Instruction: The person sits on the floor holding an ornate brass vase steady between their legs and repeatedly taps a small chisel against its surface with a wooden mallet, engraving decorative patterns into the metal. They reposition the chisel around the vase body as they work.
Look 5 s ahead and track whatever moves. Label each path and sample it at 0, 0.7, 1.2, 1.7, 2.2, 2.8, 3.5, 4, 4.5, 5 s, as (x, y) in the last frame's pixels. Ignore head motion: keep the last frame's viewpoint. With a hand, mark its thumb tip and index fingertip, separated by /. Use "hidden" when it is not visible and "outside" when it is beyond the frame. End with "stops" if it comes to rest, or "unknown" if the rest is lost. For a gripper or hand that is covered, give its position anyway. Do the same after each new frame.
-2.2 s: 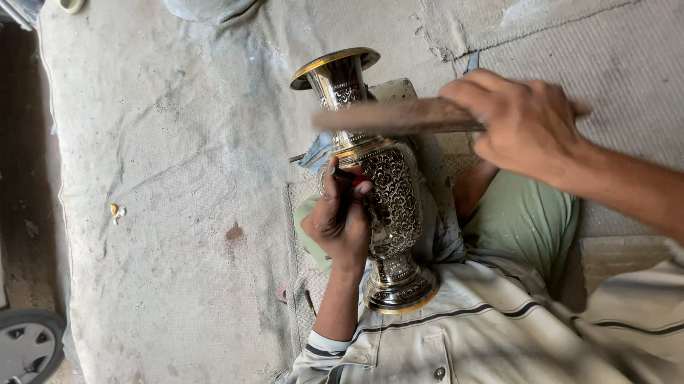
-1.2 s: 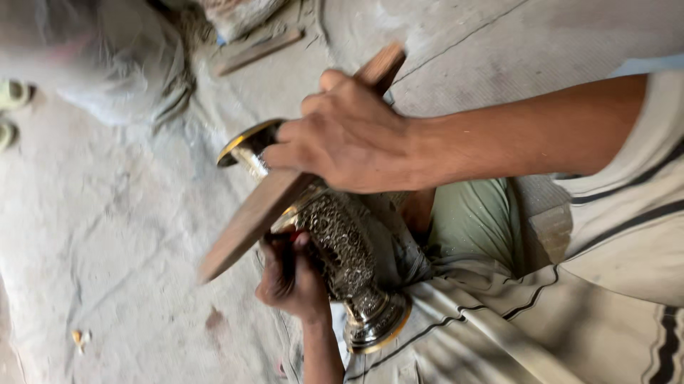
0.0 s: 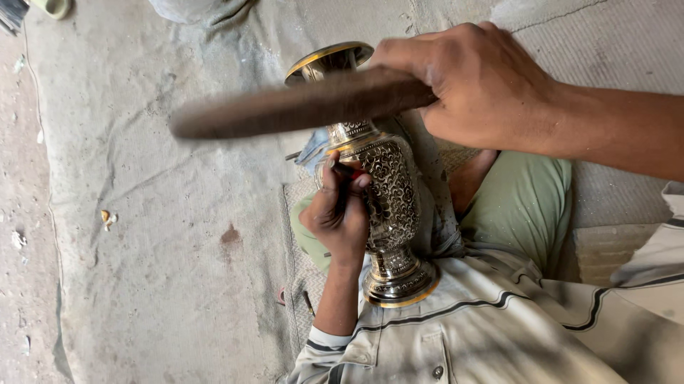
wooden mallet stick: (347, 97) (381, 102) (413, 89) (431, 50) (440, 62) (386, 83) (367, 87) (343, 59) (372, 89) (394, 101)
small chisel with red band: (347, 172) (353, 170) (353, 164) (355, 164) (343, 162) (324, 166) stops
left hand: (355, 178)/(334, 153) (362, 174)/(344, 152) (363, 173)/(339, 145) (367, 171)/(340, 144) (359, 167)/(324, 138) (336, 176)/(312, 151) (338, 173)/(310, 147) (339, 173)/(316, 148) (339, 171)/(331, 157) (335, 173)/(321, 146)
right hand: (429, 99)/(379, 74) (450, 99)/(420, 80) (475, 83)/(444, 71) (411, 80)/(405, 73) (478, 72)/(449, 47) (395, 72)/(379, 72) (422, 87)/(376, 79) (413, 99)/(387, 61) (429, 98)/(397, 83) (436, 101)/(402, 88)

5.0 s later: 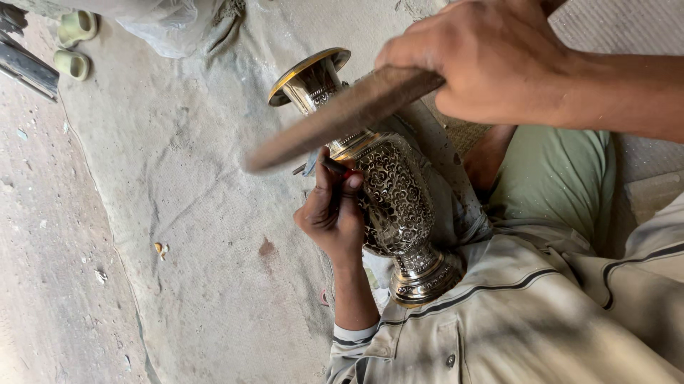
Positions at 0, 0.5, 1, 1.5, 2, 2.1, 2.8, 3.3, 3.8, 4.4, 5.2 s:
wooden mallet stick: (390, 91) (356, 61) (384, 21) (397, 56) (434, 37) (383, 4) (363, 16) (424, 72) (418, 70) (424, 78) (445, 58)
small chisel with red band: (338, 169) (340, 167) (348, 151) (357, 158) (359, 144) (357, 146) (362, 146) (358, 152) (351, 153) (346, 156) (354, 141)
left hand: (348, 174)/(327, 151) (354, 174)/(329, 151) (364, 165)/(336, 132) (368, 171)/(344, 140) (379, 159)/(346, 126) (379, 159)/(343, 127) (382, 160)/(351, 131) (376, 163)/(352, 138) (368, 168)/(341, 139) (360, 172)/(339, 141) (369, 157)/(362, 138)
right hand: (434, 80)/(395, 76) (416, 89)/(403, 61) (429, 60)/(404, 30) (448, 76)/(432, 58) (479, 34)/(423, 15) (432, 58)/(406, 23) (420, 68)/(408, 47) (460, 64)/(425, 68) (453, 66)/(402, 60) (454, 75)/(428, 74) (484, 63)/(455, 52)

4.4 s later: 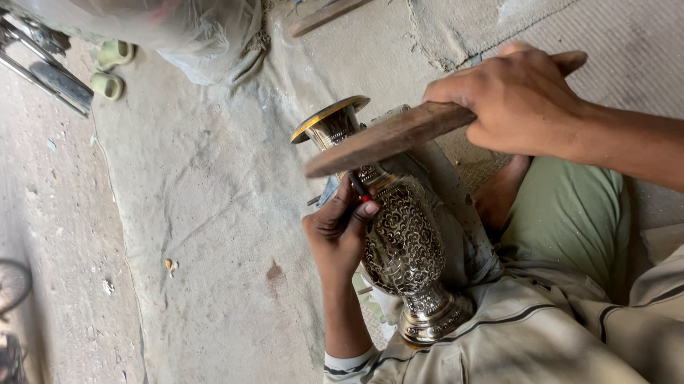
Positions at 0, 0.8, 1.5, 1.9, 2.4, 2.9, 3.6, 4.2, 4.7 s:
wooden mallet stick: (438, 118) (459, 99) (432, 61) (473, 101) (416, 90) (420, 98) (400, 72) (433, 101) (412, 68)
small chisel with red band: (359, 188) (367, 174) (376, 174) (369, 167) (362, 177) (364, 176) (370, 174) (373, 173) (375, 171)
left hand: (372, 204)/(353, 173) (381, 191)/(375, 171) (387, 191)/(371, 159) (384, 185)/(363, 152) (379, 190)/(351, 159) (382, 189)/(355, 160) (387, 187)/(366, 163) (388, 189)/(373, 167) (389, 188)/(374, 162)
right hand: (467, 117)/(442, 115) (497, 106)/(469, 94) (450, 124)/(433, 97) (511, 104)/(466, 92) (447, 106)/(423, 103) (461, 98)/(421, 93) (444, 108)/(430, 97) (468, 109)/(446, 97) (452, 115)/(436, 96)

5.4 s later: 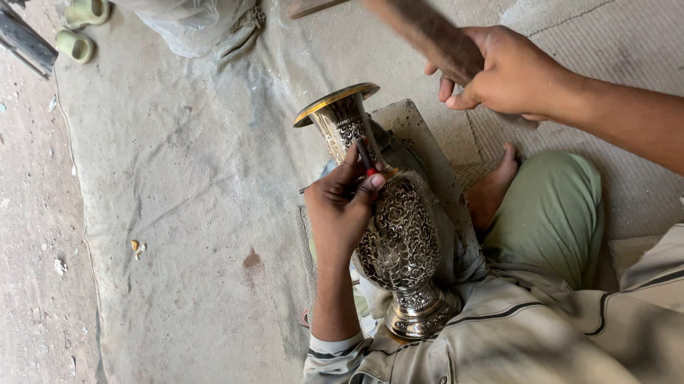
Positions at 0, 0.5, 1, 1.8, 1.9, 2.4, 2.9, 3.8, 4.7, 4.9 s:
wooden mallet stick: (449, 48) (452, 38) (398, 61) (388, 70) (419, 92) (413, 83) (389, 49) (404, 62) (424, 52) (440, 73)
left hand: (379, 177)/(363, 145) (377, 177)/(357, 152) (379, 177)/(361, 150) (375, 177)/(349, 150) (377, 175)/(355, 154) (376, 178)/(351, 150) (379, 176)/(353, 149) (381, 177)/(358, 148) (375, 173)/(347, 152) (374, 172)/(347, 152)
right hand: (446, 100)/(424, 69) (435, 78)/(415, 36) (447, 103)/(425, 90) (435, 96)/(411, 85) (456, 89)/(421, 91) (455, 83)/(427, 85) (440, 96)/(414, 78) (450, 101)/(429, 81) (465, 51)/(420, 41) (482, 66)/(440, 64)

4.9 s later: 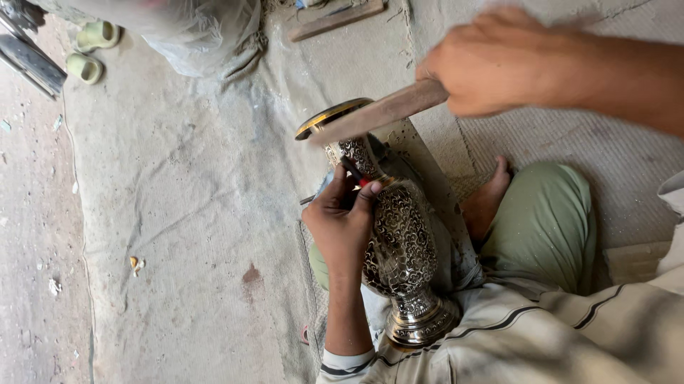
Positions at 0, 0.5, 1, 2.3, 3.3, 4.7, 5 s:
wooden mallet stick: (433, 91) (484, 114) (444, 152) (343, 171) (391, 178) (437, 160) (322, 147)
small chisel with red band: (355, 172) (322, 217) (353, 216) (343, 233) (356, 228) (358, 237) (348, 245)
left hand: (372, 185)/(346, 167) (342, 228)/(312, 203) (369, 218)/(338, 200) (354, 232)/(330, 224) (361, 234)/(350, 225) (374, 237)/(340, 222) (358, 245)/(335, 234)
right hand: (472, 84)/(432, 83) (471, 175)/(484, 151) (475, 152)/(448, 135) (421, 149)/(404, 152) (428, 156)/(406, 160) (473, 156)/(446, 140) (436, 157)/(414, 148)

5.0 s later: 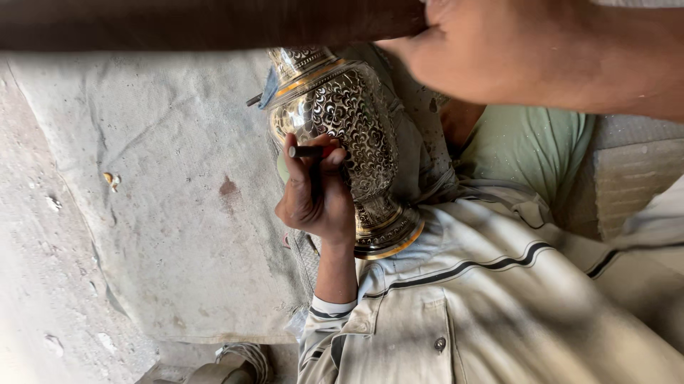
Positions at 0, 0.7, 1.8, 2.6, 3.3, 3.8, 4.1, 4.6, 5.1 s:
wooden mallet stick: (256, 21) (303, 78) (253, 73) (331, 86) (378, 55) (260, 22) (349, 89) (338, 91) (310, 81)
small chisel with red band: (311, 151) (302, 156) (307, 155) (312, 151) (311, 144) (309, 161) (315, 161) (300, 164) (296, 165)
left hand: (326, 152)/(292, 139) (318, 154)/(281, 144) (317, 158)/(291, 141) (325, 151)/(325, 145) (327, 147)/(289, 127) (320, 161)/(289, 146) (317, 160)/(305, 149) (302, 168)/(285, 152) (311, 166)/(279, 147)
right hand: (408, 33)/(379, 20) (354, 63)/(333, 46) (365, 49)/(349, 47) (391, 50)/(375, 51) (426, 40)/(397, 34) (385, 43)/(345, 26) (373, 53)/(334, 44) (369, 63)/(349, 46) (369, 47)/(341, 44)

